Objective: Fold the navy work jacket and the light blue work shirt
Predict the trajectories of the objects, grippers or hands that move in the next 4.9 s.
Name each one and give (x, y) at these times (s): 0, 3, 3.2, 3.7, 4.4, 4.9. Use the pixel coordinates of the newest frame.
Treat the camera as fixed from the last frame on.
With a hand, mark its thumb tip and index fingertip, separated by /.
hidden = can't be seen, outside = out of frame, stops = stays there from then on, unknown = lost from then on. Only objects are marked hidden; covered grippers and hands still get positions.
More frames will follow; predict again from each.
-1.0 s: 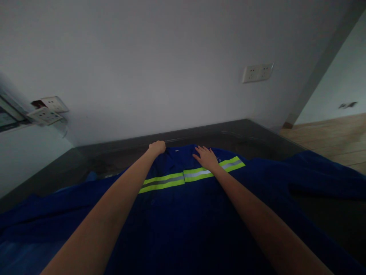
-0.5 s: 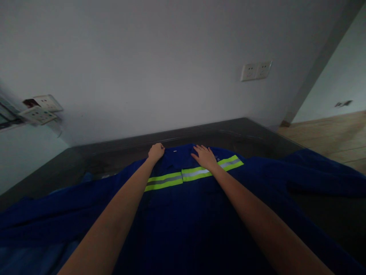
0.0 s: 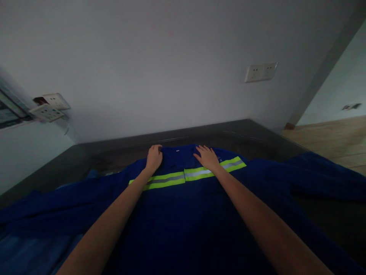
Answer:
navy work jacket with reflective stripe: (186, 219) (192, 221) (193, 223) (195, 220) (197, 218) (197, 224)
left hand: (160, 150)/(162, 146) outside outside unknown

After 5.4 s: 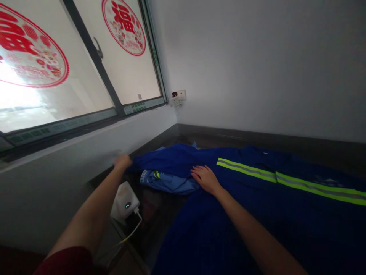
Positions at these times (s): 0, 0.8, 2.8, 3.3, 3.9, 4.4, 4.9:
navy work jacket with reflective stripe: (266, 228) (274, 233) (269, 230) (270, 235) (268, 233) (260, 233) (257, 234)
right hand: (192, 174)/(190, 171) (232, 158)/(235, 153) (211, 167)/(214, 160) (213, 166)/(216, 158) (320, 190)/(313, 188) outside outside

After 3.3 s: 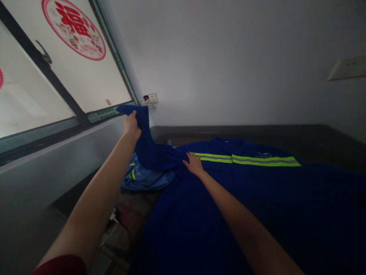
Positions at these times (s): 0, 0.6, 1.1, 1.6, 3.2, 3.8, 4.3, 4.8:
navy work jacket with reflective stripe: (237, 206) (245, 207) (236, 206) (236, 207) (236, 207) (235, 207) (231, 195) (230, 194)
left hand: (138, 109)/(139, 106) (249, 191)/(258, 174) (181, 173)/(179, 154) (175, 170)/(181, 160) (183, 157)/(183, 152) (192, 163)/(193, 158) (198, 151)/(196, 146) (198, 151)/(197, 144)
right hand: (184, 159)/(187, 152) (253, 161)/(250, 160) (279, 156)/(279, 148) (295, 184)/(295, 169) (292, 181)/(303, 167) (297, 186)/(290, 176) (269, 189)/(264, 176) (270, 188)/(266, 175)

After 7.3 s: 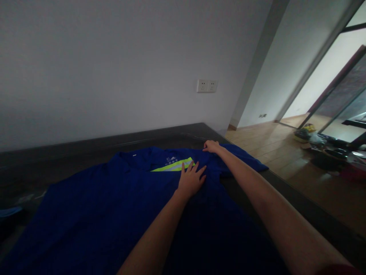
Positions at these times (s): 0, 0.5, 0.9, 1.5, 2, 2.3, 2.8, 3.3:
left hand: (206, 176)/(207, 167) (205, 175)/(205, 166) (204, 175)/(205, 163) (204, 177)/(203, 164) (204, 175)/(204, 166) (204, 175)/(205, 165) (211, 181)/(217, 177) (212, 188)/(223, 184)
right hand: (203, 149)/(205, 148) (193, 143)/(193, 143) (170, 150)/(169, 149) (164, 149)/(165, 143) (195, 146)/(194, 139) (252, 166)/(238, 158) (251, 172)/(236, 162) (248, 173)/(233, 164)

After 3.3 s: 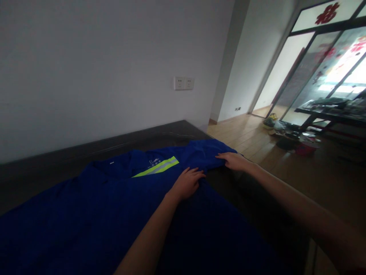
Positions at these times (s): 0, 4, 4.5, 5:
navy work jacket with reflective stripe: (120, 229) (143, 262) (143, 258) (140, 248)
right hand: (227, 163)/(214, 157) (206, 193)/(200, 183) (205, 195)/(197, 188) (203, 193)/(196, 185)

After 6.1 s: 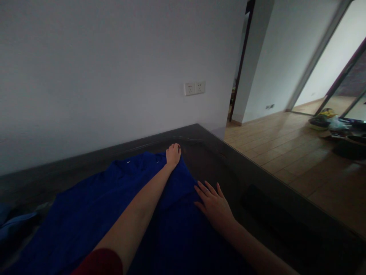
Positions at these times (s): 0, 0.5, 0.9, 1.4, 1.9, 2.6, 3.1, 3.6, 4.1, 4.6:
navy work jacket with reflective stripe: (136, 228) (133, 232) (128, 241) (115, 263) (136, 239) (134, 242) (120, 253) (117, 248) (112, 245) (109, 244)
left hand: (179, 150)/(180, 148) (190, 167)/(186, 158) (182, 161)/(184, 155) (166, 200)/(170, 188) (87, 230)/(93, 211) (44, 249)/(62, 228) outside/(1, 272) outside outside outside
right hand: (194, 201)/(193, 188) (194, 202)/(193, 188) (202, 195)/(194, 187) (179, 184)/(175, 171) (172, 172)/(173, 164) (175, 172)/(176, 163) (83, 188)/(85, 188) (52, 197)/(65, 189) (57, 188)/(68, 185) (51, 178)/(61, 178)

